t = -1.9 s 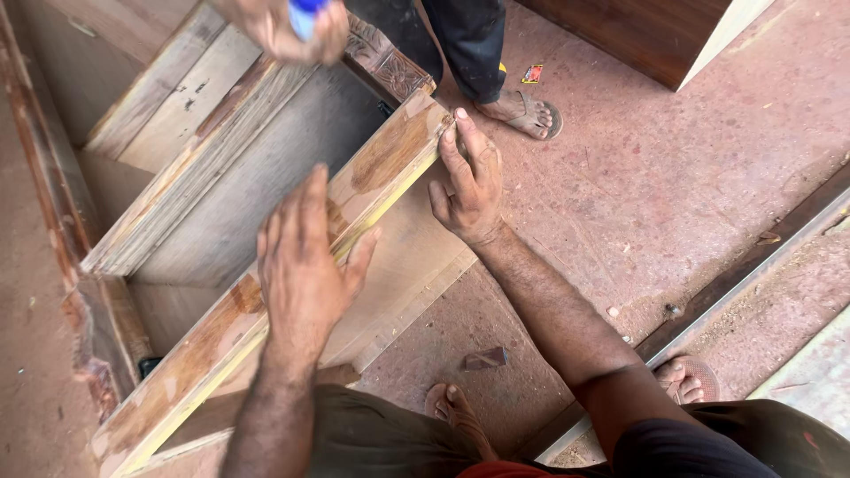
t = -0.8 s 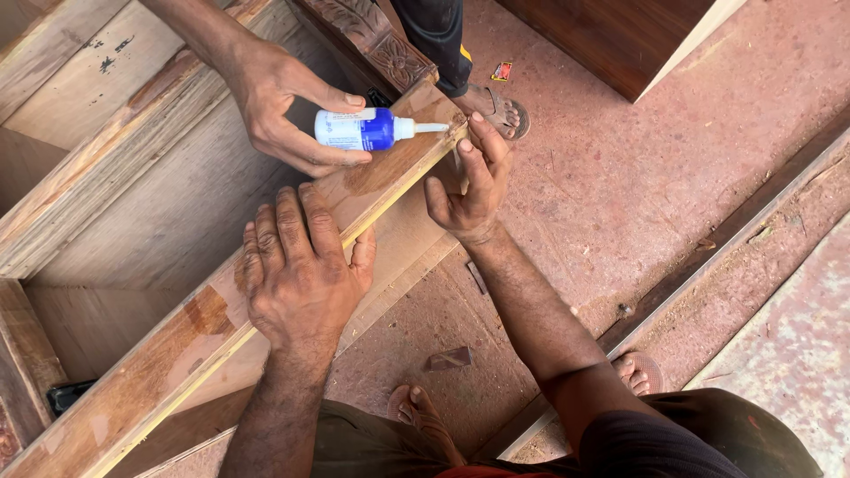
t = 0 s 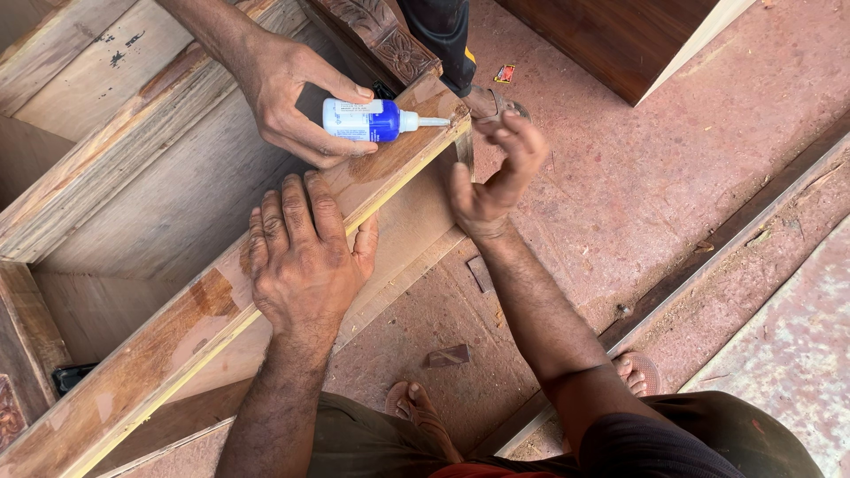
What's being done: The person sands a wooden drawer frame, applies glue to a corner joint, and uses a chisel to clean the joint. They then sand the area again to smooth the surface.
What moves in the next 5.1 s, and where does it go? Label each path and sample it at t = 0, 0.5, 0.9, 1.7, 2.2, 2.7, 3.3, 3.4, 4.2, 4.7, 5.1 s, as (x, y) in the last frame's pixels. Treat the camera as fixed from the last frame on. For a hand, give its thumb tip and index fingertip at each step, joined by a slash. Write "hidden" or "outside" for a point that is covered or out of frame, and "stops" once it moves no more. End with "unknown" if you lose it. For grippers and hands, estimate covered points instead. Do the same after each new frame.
blue and white glue bottle: (369, 121) (369, 121) (369, 121) (369, 121) (369, 121) (369, 121) (369, 121) (369, 121) (369, 121) (369, 121) outside
right hand: (466, 156)/(503, 128) (517, 154)/(550, 116) (524, 128)/(519, 113) (468, 163)/(464, 134) (461, 177)/(452, 139) (488, 167)/(486, 133) (489, 155)/(484, 128) (483, 158)/(472, 128) (482, 167)/(458, 132) (506, 124)/(517, 76) (358, 16)/outside

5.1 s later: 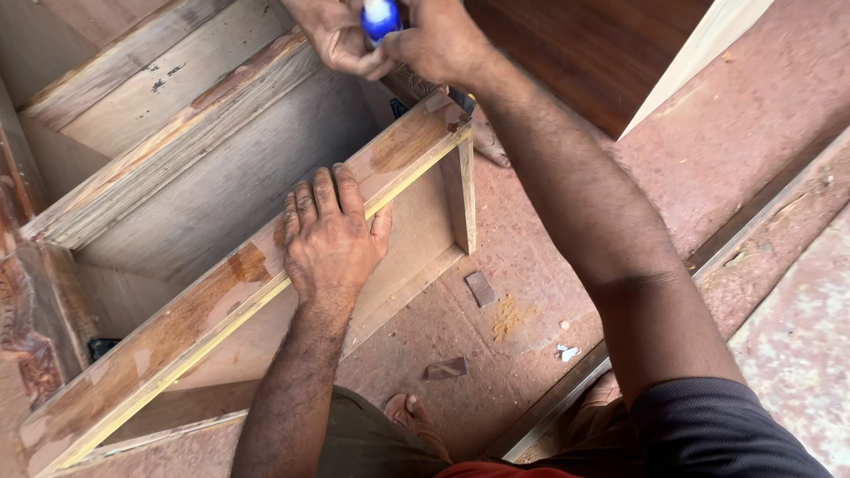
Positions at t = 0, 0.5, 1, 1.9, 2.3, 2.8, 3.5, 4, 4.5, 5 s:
blue and white glue bottle: (380, 17) (510, 109) (516, 155) (494, 160) (480, 147) (471, 143) (493, 154) (501, 146) (522, 149) (513, 147)
left hand: (385, 200)/(335, 165) (390, 209)/(338, 171) (392, 209)/(340, 178) (379, 200)/(332, 179) (379, 201)/(330, 179) (379, 202)/(328, 179) (371, 214)/(328, 183) (370, 206)/(327, 181) (378, 200)/(327, 181) (377, 201)/(330, 174)
right hand: (383, 46)/(378, 13) (535, 126)/(520, 105) (523, 176)/(538, 143) (521, 179)/(524, 122) (528, 161)/(536, 120) (532, 156)/(530, 112) (530, 172)/(525, 120) (538, 159)/(532, 118) (546, 159)/(555, 134) (533, 160)/(547, 136)

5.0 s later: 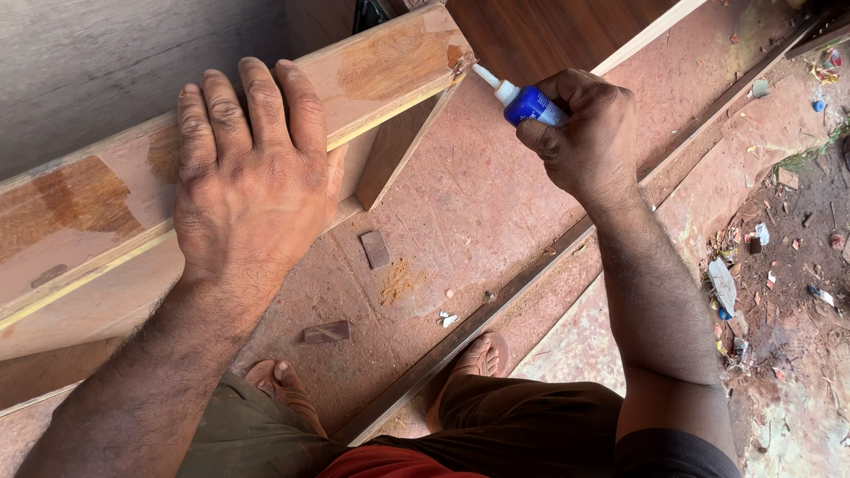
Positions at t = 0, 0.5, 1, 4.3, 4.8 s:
blue and white glue bottle: (534, 109) (551, 91) (549, 80) hidden hidden
left hand: (337, 127)/(274, 66) (328, 133)/(273, 67) (326, 137)/(267, 73) (359, 318)/(373, 297) (396, 300)/(422, 293)
right hand: (513, 126)/(536, 103) (530, 92)/(550, 79) (527, 107)/(548, 63) (407, 273)/(403, 251) unknown

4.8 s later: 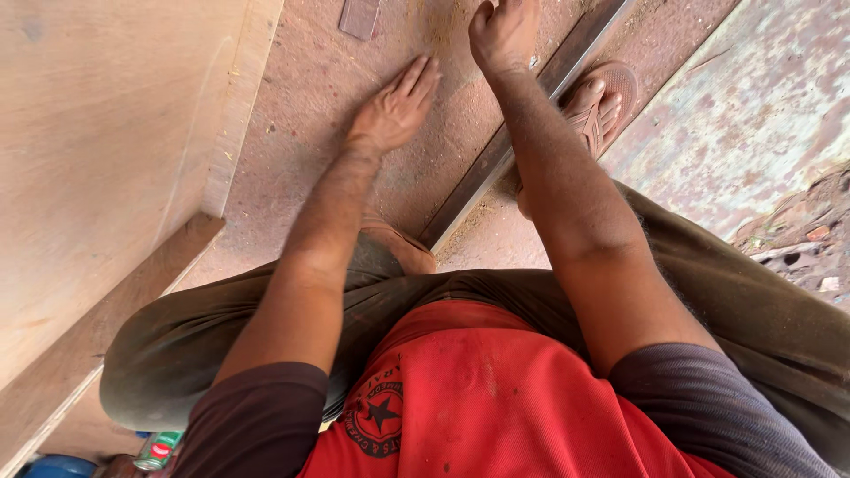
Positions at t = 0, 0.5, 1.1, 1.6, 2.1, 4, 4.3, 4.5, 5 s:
left hand: (420, 81)/(459, 47) (426, 62)/(434, 48) (245, 121)/(230, 59) (288, 165)/(288, 146) (312, 187)/(294, 146) (415, 55)/(421, 47) (417, 28)/(414, 13) unknown

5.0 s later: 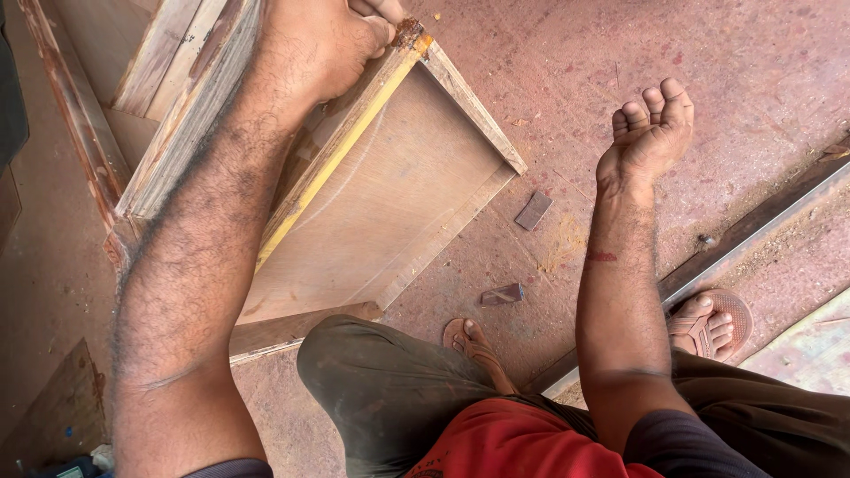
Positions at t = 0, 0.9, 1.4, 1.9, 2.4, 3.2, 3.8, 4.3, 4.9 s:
left hand: (391, 23)/(391, 18) (387, 22)/(387, 17) (387, 3)/outside (376, 36)/(388, 38) (393, 24)/(385, 32) (413, 57)/outside (492, 240)/(504, 233) (531, 348)/(544, 315) (530, 313)/(535, 285)
right hand: (690, 70)/(677, 61) (686, 78)/(675, 66) (685, 76)/(674, 65) (689, 80)/(676, 68) (681, 81)/(666, 69) (628, 100)/(627, 83) (629, 95)/(629, 79) (620, 103)/(624, 77) (583, 77)/(587, 57)

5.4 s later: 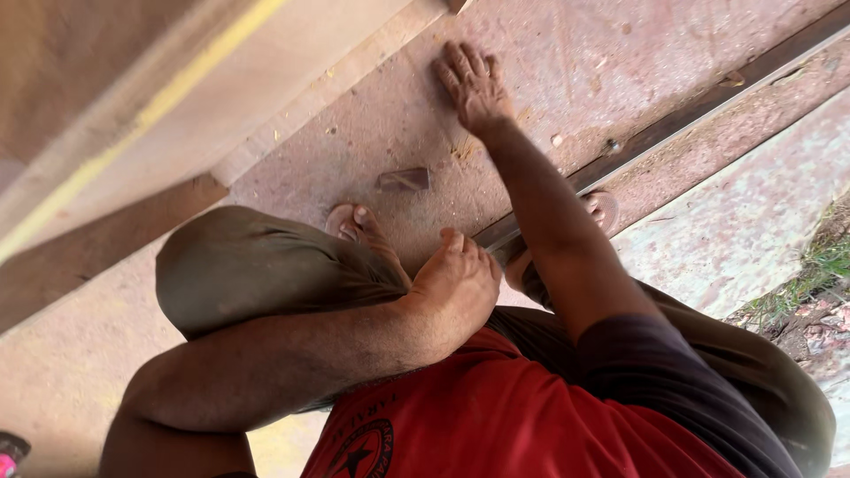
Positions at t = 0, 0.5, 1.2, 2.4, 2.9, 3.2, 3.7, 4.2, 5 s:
folded brown sandpaper piece: (459, 90) (463, 108) hidden outside outside outside outside outside outside
left hand: (451, 301)/(482, 249) (460, 321)/(469, 281) (492, 290)/(496, 261) (494, 290)/(492, 266) (485, 298)/(492, 266) (482, 301)/(494, 267) (480, 302)/(491, 264) (492, 291)/(495, 265) (493, 297)/(495, 267)
right hand: (464, 73)/(418, 25) (453, 114)/(450, 76) unknown

